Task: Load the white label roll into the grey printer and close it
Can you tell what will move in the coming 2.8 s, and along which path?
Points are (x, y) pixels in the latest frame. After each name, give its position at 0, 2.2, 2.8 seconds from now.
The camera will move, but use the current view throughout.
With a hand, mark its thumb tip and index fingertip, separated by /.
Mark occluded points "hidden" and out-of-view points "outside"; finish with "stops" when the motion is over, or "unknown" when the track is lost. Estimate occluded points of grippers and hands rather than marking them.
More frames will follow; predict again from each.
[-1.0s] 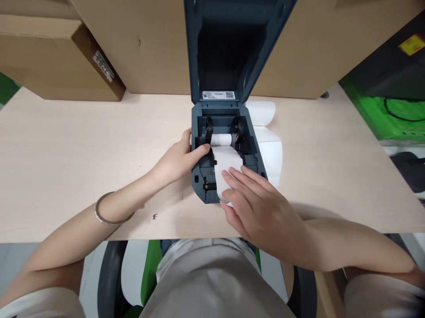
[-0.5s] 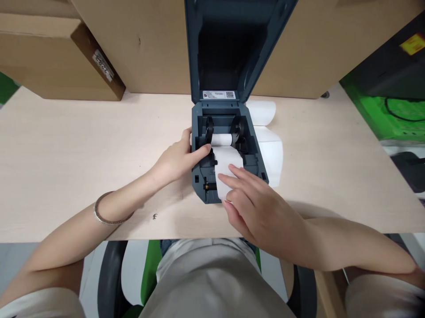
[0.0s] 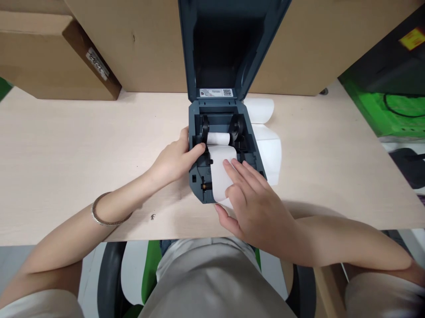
grey printer's hinged lid: (226, 42) (227, 136) (228, 137)
left hand: (203, 144)/(195, 131) (207, 203)/(204, 179) (215, 202)/(210, 195)
right hand: (219, 199)/(228, 199) (216, 179)/(190, 158) (216, 187)/(190, 147)

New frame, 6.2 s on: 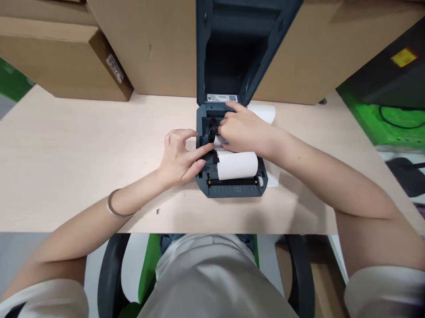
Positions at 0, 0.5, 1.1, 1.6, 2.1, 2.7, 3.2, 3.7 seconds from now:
small narrow white paper roll: (227, 147) (253, 111) (284, 121) (283, 120) stops
large white label roll: (264, 113) (264, 113) (264, 113) (261, 116) (247, 120) (220, 128) (221, 136) (224, 134)
left hand: (200, 163)/(212, 144) (199, 161)/(205, 146) (199, 159)/(207, 147) (199, 160)/(207, 149) (200, 160)/(206, 149) stops
right hand: (224, 139)/(224, 138) (250, 123)/(245, 101) (283, 121)/(277, 115) (254, 127)/(253, 107) unknown

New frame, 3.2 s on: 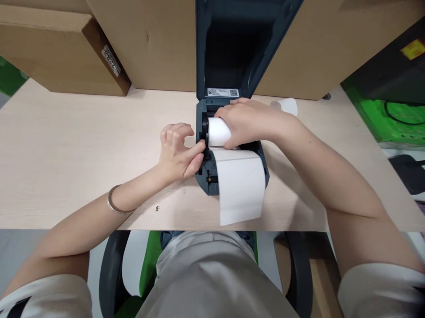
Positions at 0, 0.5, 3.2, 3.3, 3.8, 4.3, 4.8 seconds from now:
grey printer's hinged lid: (237, 42) (237, 42) (239, 140) (239, 142) (236, 144) stops
large white label roll: (222, 132) (226, 130) (235, 213) stops
left hand: (199, 157)/(205, 145) (199, 158)/(203, 144) (212, 197)/(220, 168) (213, 204)/(227, 176) (218, 202)/(233, 186) (218, 202)/(230, 182) (228, 204)/(252, 165)
right hand: (228, 144)/(220, 125) (223, 143)/(222, 123) (257, 200)/(257, 153) (255, 200)/(252, 158) (253, 203)/(245, 168) (258, 196)/(252, 165) (248, 200)/(252, 154)

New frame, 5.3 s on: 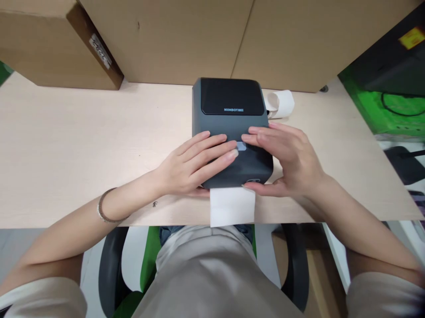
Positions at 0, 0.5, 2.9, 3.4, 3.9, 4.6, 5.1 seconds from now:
grey printer's hinged lid: (231, 133) (231, 133) hidden hidden (234, 20) stops
large white label roll: (232, 206) (232, 206) (232, 206) (232, 206) (221, 120) (266, 48) (268, 103)
left hand: (223, 197)/(241, 162) (217, 200)/(229, 175) (217, 196)/(227, 176) (205, 210)/(221, 184) (203, 130)/(195, 117) (198, 133)/(202, 120) (198, 132)/(200, 119)
right hand: (242, 185)/(258, 134) (243, 190)/(248, 122) unknown

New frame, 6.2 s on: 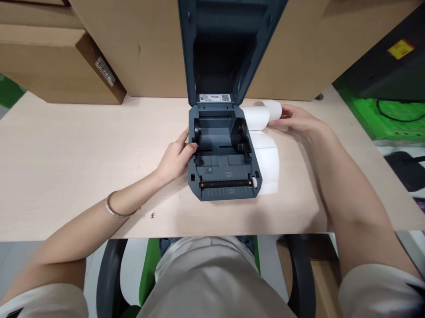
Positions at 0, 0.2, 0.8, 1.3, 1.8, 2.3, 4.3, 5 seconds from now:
grey printer's hinged lid: (224, 48) (224, 48) (224, 48) (224, 48) (224, 48) (224, 48) (224, 48) (236, 121)
small narrow white paper roll: (274, 110) (277, 112) (242, 110) (225, 135) (211, 144) (211, 151) (218, 145) (228, 187)
left hand: (193, 144)/(199, 131) (194, 144)/(198, 129) (194, 144)/(199, 130) (194, 144)/(199, 131) (195, 144)/(200, 132) (194, 144)/(199, 130) (219, 217)/(222, 220) (217, 224)/(221, 226)
right hand: (265, 123)/(262, 109) (266, 122)/(268, 115) (243, 115)/(243, 98) (231, 139)/(231, 123) (219, 137)/(222, 137) (233, 177)/(227, 183) (347, 17)/(271, 55) (285, 167)/(262, 120)

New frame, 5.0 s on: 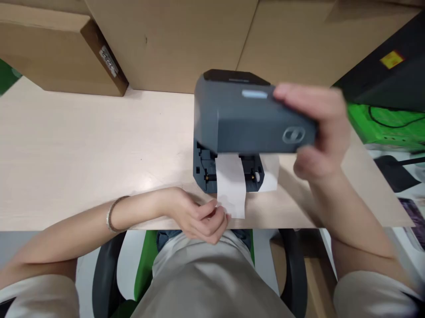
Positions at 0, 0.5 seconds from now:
grey printer's hinged lid: (249, 110) (229, 141)
small narrow white paper roll: (230, 181) (233, 203)
left hand: (218, 217)/(222, 219) (215, 201)/(218, 178)
right hand: (291, 158)/(273, 112) (261, 192)/(252, 166)

